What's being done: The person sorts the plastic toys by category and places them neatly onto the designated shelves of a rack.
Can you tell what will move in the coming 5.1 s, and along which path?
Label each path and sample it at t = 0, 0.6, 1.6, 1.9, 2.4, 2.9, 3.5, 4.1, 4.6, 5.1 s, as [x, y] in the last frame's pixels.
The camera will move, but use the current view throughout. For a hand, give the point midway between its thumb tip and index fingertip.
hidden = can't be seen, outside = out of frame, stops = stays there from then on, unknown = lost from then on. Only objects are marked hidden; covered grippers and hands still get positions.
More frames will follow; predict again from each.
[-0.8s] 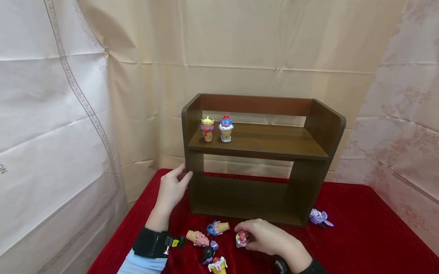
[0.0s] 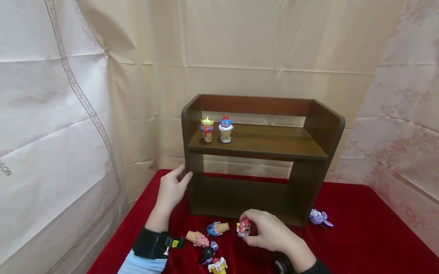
pink bear figure in yellow cup: [244, 228] [253, 209] [264, 197] [267, 189] [275, 164] [271, 135] [264, 126] [251, 127] [247, 130] [245, 130]
right hand: [242, 231] [250, 212] [261, 200] [265, 192] [272, 167] [270, 138] [264, 126] [250, 129] [248, 130] [246, 130]

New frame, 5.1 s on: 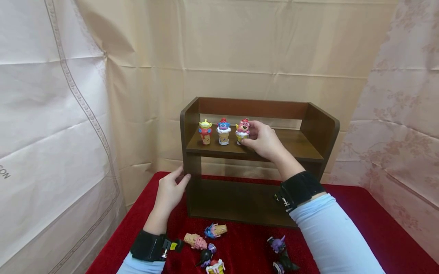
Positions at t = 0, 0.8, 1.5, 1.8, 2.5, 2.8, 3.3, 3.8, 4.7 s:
right hand: [244, 132] [243, 133] [249, 128] [254, 131] [248, 166] [246, 180] [239, 202] [232, 222] [222, 254]

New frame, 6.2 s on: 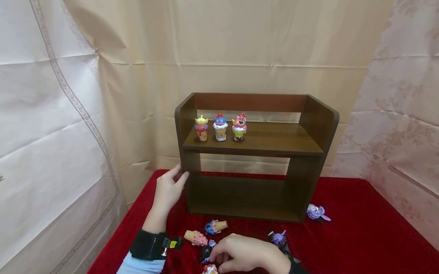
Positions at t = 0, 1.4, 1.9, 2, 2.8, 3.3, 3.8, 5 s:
yellow sundae figure with cream and strawberry: [211, 269] [207, 272] [207, 272] [208, 272] [214, 258] [217, 235] [229, 212] [260, 181]
right hand: [215, 266] [208, 272] outside outside [215, 259] [218, 236] [230, 214] [261, 184]

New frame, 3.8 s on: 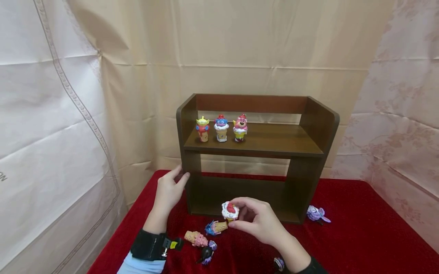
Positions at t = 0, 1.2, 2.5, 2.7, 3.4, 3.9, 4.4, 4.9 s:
yellow sundae figure with cream and strawberry: [230, 212] [261, 182] [266, 131] [265, 131] [261, 132] stops
right hand: [230, 215] [262, 185] [266, 132] [265, 131] stops

